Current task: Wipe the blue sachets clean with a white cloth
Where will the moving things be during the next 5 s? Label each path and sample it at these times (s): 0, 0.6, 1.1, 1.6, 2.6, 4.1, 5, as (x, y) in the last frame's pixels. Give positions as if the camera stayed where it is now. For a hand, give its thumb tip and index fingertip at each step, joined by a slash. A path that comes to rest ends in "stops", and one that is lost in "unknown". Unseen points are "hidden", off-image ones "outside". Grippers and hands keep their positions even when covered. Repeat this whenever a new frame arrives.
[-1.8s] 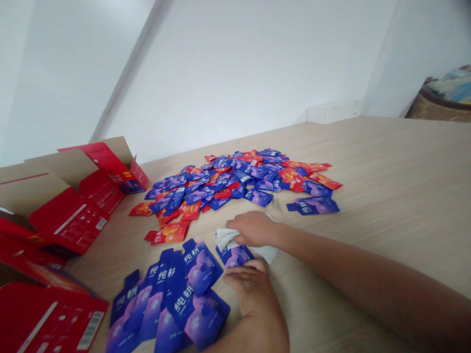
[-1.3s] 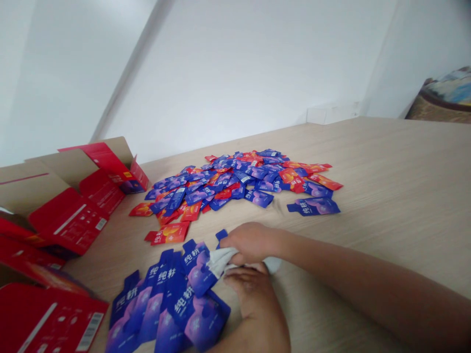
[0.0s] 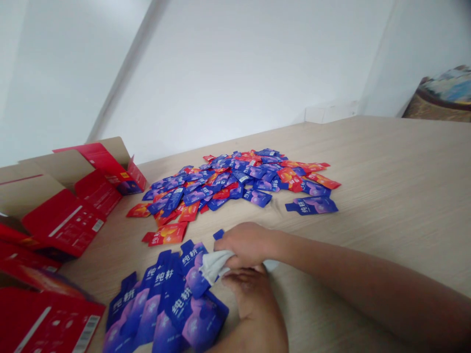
white cloth: (217, 263) (219, 249) (226, 241) (219, 264) (225, 242) (227, 239) (226, 231)
right hand: (228, 266)/(223, 255) (230, 252)/(224, 241) (233, 248)/(228, 237) (228, 268)/(225, 257) (234, 246)/(229, 236) (236, 245)/(232, 234) (234, 236)/(231, 227)

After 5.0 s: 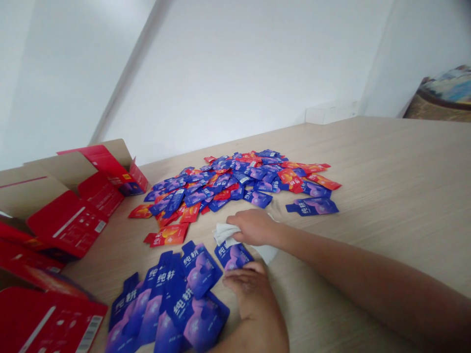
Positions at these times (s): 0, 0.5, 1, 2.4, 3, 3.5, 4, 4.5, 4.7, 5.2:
white cloth: (227, 232) (225, 244) (218, 260) (214, 270) (219, 248) (229, 233) (228, 236) (224, 251) (229, 234) (229, 236)
right hand: (235, 237)/(231, 228) (232, 250)/(229, 240) (228, 266)/(223, 255) (224, 275)/(218, 265) (231, 252)/(223, 242) (237, 237)/(233, 229) (236, 242)/(231, 232) (234, 254)/(228, 245) (237, 237)/(233, 228) (237, 241)/(233, 231)

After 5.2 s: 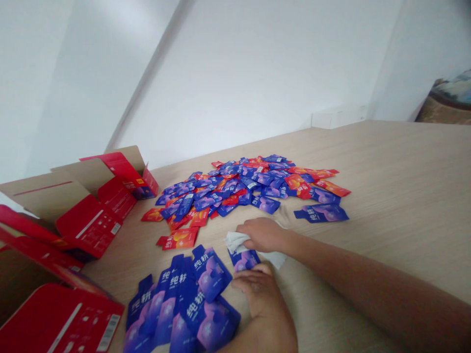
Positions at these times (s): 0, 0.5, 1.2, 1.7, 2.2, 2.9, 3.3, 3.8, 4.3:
white cloth: (238, 240) (231, 262) (233, 260) (231, 254) (241, 236) (241, 234) (232, 260) (231, 257) (238, 237)
left hand: (253, 281)/(251, 273) (268, 270)/(259, 260) (252, 278)/(246, 270) stops
right hand: (246, 246)/(241, 236) (241, 267)/(238, 257) (242, 266)/(239, 257) (242, 259)/(236, 249) (248, 239)/(245, 231) (249, 238)/(245, 229) (242, 263)/(237, 254) (241, 261)/(237, 251) (247, 241)/(242, 232)

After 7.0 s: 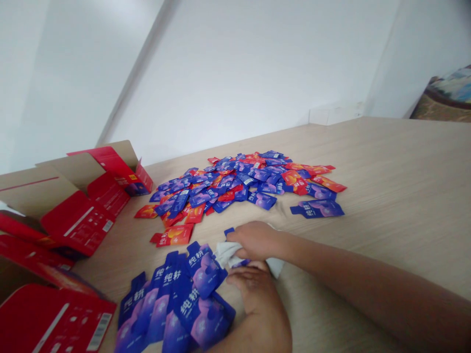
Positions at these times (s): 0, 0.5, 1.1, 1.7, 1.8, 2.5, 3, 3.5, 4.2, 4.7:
white cloth: (229, 251) (228, 245) (233, 230) (235, 230) (233, 229) (233, 230) (231, 241) (227, 252) (226, 252) (230, 232)
left hand: (269, 268)/(256, 254) (247, 275)/(242, 268) stops
right hand: (237, 256)/(232, 245) (237, 249)/(233, 239) (241, 235)/(238, 226) (243, 235)/(239, 226) (241, 235)/(237, 226) (242, 235)/(238, 226) (240, 246)/(235, 236) (236, 256)/(232, 246) (236, 255)/(232, 245) (239, 238)/(236, 229)

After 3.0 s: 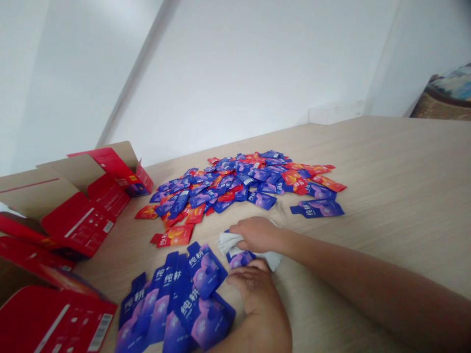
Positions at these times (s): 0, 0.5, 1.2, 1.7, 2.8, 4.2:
white cloth: (231, 241) (227, 253) (226, 253) (230, 233) (230, 248) (228, 251)
right hand: (240, 247)/(235, 236) (236, 256)/(232, 246) (236, 256)/(232, 246) (239, 238)/(235, 229) (238, 252)/(233, 241) (236, 256)/(232, 244)

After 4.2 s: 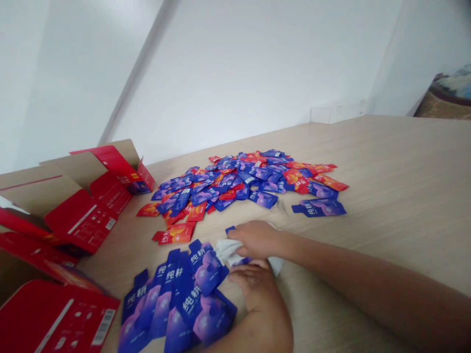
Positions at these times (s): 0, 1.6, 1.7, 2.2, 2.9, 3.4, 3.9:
white cloth: (230, 249) (236, 231) (234, 228) (232, 243) (232, 239) (231, 247) (228, 262)
left hand: (250, 274)/(244, 263) (249, 275)/(244, 266) (249, 275)/(245, 266) (250, 273)/(244, 264) (256, 274)/(252, 262) (255, 273)/(251, 261) (263, 269)/(260, 259)
right hand: (238, 254)/(234, 242) (241, 236)/(239, 228) (240, 232)/(239, 225) (238, 248)/(235, 238) (240, 243)/(237, 233) (238, 253)/(234, 241) (237, 262)/(232, 252)

